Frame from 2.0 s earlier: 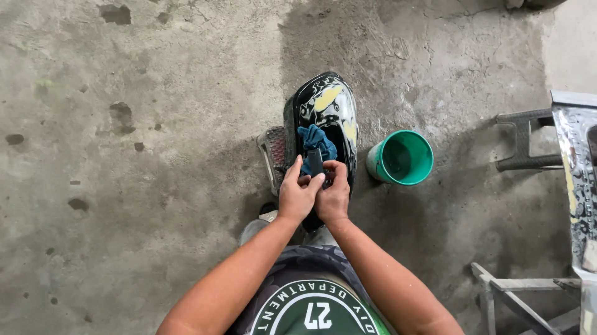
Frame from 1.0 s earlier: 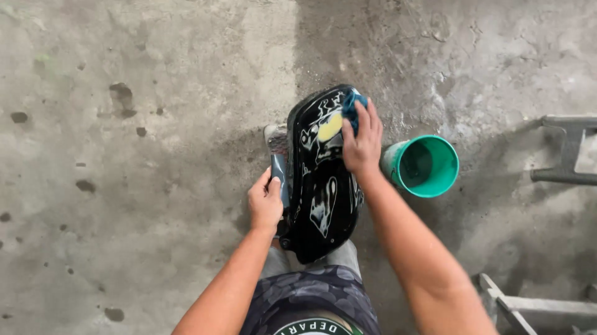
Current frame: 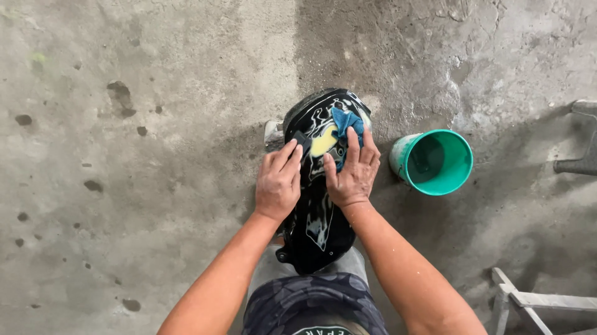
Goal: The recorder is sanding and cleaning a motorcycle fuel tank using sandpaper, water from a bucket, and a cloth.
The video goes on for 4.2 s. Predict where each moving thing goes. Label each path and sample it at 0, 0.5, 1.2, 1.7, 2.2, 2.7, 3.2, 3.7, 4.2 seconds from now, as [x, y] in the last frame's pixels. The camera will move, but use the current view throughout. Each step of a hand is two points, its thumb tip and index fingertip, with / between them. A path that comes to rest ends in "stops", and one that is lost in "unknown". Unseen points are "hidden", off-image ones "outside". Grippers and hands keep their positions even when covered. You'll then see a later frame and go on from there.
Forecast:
dark gray sandpaper block: [298, 145] [299, 140] hidden hidden hidden hidden hidden [310, 126] [305, 130]
left hand: [300, 162]/[301, 143] [308, 171]/[298, 140] [346, 143]/[331, 101] [348, 142]/[332, 101] [329, 168]/[310, 121] [339, 147]/[324, 105] [336, 149]/[320, 104] [318, 180]/[306, 128] [311, 190]/[302, 134]

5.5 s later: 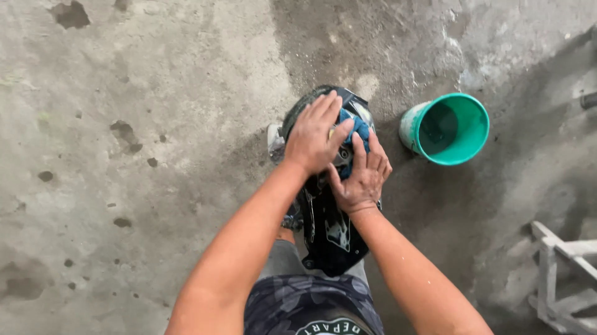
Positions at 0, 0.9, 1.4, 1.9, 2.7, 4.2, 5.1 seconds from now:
blue cloth: [355, 132] [351, 168] [352, 168] [352, 166] [352, 167] [359, 163] [359, 162]
dark gray sandpaper block: hidden [315, 126] hidden hidden [328, 189] [324, 189] hidden
left hand: [348, 135]/[336, 104] [316, 147]/[312, 121] [331, 154]/[299, 126] [337, 153]/[302, 126] [345, 221]/[323, 187] [358, 221]/[323, 193] [340, 171]/[299, 152]
right hand: [328, 165]/[357, 135] [340, 196]/[354, 175] [340, 197]/[354, 175] [340, 196]/[354, 174] [340, 196]/[354, 175] [344, 192]/[362, 171] [345, 189]/[363, 169]

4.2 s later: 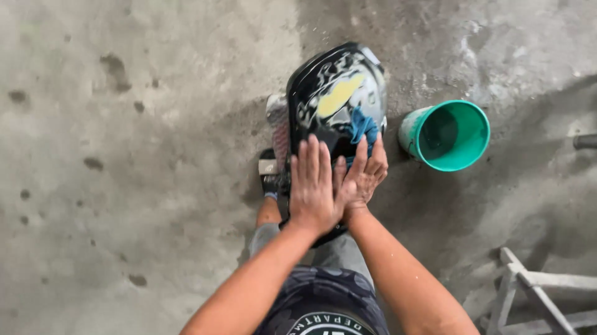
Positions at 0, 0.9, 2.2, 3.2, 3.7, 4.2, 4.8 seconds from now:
black motorcycle fuel tank: [336, 140] [336, 140] [336, 140] [336, 140] [337, 144] [324, 140] [312, 143]
blue cloth: [363, 129] [363, 127] [298, 94] [345, 174] [386, 127] [375, 137] [392, 137]
dark gray sandpaper block: [322, 144] hidden [327, 193] [306, 226] [297, 132] [282, 126] [251, 123]
left hand: [350, 187]/[319, 148] [343, 128]/[304, 98] [321, 219]/[319, 193] [301, 247]/[299, 224] [309, 149]/[293, 127] [300, 138]/[278, 124] [255, 136]/[249, 125]
right hand: [340, 158]/[364, 138] [341, 156]/[366, 136] [311, 109]/[309, 86] [341, 198]/[335, 187] [385, 138]/[387, 127] [375, 125]/[360, 127] [376, 127]/[353, 126]

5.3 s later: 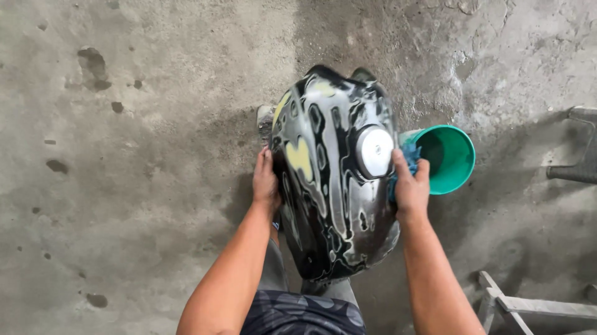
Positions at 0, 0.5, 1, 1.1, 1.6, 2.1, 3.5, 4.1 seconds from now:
black motorcycle fuel tank: [334, 174] [321, 166] [317, 142] [319, 138] [314, 143] stops
blue cloth: [408, 160] [390, 163] [382, 134] [385, 131] [358, 162] [350, 153] [342, 187] [312, 137]
dark gray sandpaper block: hidden hidden hidden hidden [249, 145] [254, 192] [375, 184] [371, 161]
left hand: [267, 153]/[273, 145] [256, 142]/[263, 136] [251, 124]/[259, 119] [252, 126]/[259, 122] [245, 150]/[244, 144] [243, 206]/[246, 189] [379, 220]/[367, 179] [333, 132]/[307, 98]
right hand: [400, 154]/[406, 158] [382, 153]/[388, 153] [357, 131]/[392, 132] [357, 132]/[393, 132] [349, 171]/[370, 157] [351, 163]/[357, 153] [379, 181]/[369, 180] [375, 176]/[375, 161]

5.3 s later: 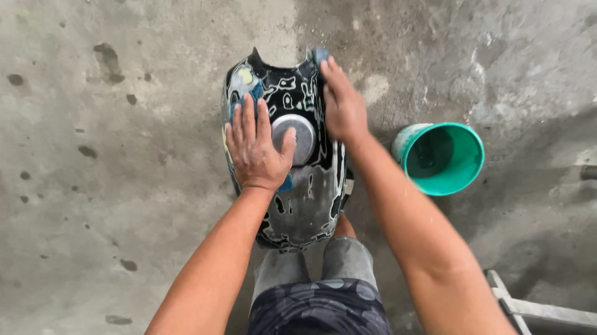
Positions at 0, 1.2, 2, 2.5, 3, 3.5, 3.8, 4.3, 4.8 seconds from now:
blue cloth: [258, 126] [254, 118] [287, 213] [323, 209] [304, 204] [309, 179] [332, 115] [317, 49] [315, 62]
dark gray sandpaper block: [321, 61] [325, 69] [331, 185] [354, 205] [297, 209] [271, 167] [313, 115] [311, 89] [312, 92]
left hand: [292, 130]/[260, 99] [293, 131]/[261, 99] [297, 245]/[302, 216] [331, 236]/[345, 214] [309, 227]/[304, 199] [273, 178]/[257, 147] [312, 134]/[304, 95] [315, 107]/[302, 75] [318, 104]/[304, 75]
right hand: [330, 88]/[327, 62] [332, 92]/[327, 72] [330, 208]/[330, 189] [350, 219]/[358, 202] [298, 236]/[312, 215] [285, 200]/[310, 182] [323, 148]/[332, 124] [317, 64]/[319, 47] [319, 87]/[316, 77]

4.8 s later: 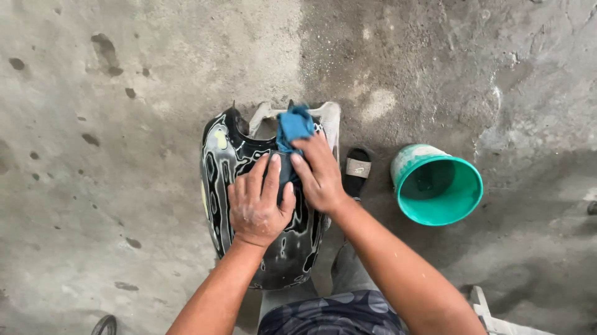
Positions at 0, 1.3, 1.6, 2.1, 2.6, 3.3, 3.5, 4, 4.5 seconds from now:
blue cloth: [295, 127] [325, 153] [302, 116] [325, 182] [308, 182] [317, 200] [295, 215] [247, 204] [250, 198]
dark gray sandpaper block: [284, 171] [281, 168] [284, 166] [290, 173] [290, 172] [326, 180] [300, 197] [277, 203] [251, 243]
left hand: [289, 183]/[276, 155] [293, 192]/[277, 155] [293, 193]/[276, 156] [296, 199]/[286, 163] [298, 214]/[288, 170] [307, 245]/[270, 178] [292, 247]/[252, 199] [255, 239]/[233, 205] [235, 257]/[240, 244]
right hand: [295, 158]/[295, 144] [311, 181]/[320, 153] [301, 151]/[309, 122] [314, 204]/[321, 190] [295, 179]/[306, 168] [325, 178]/[320, 173] [305, 200]/[294, 194] [272, 204]/[278, 199] [253, 225]/[263, 219]

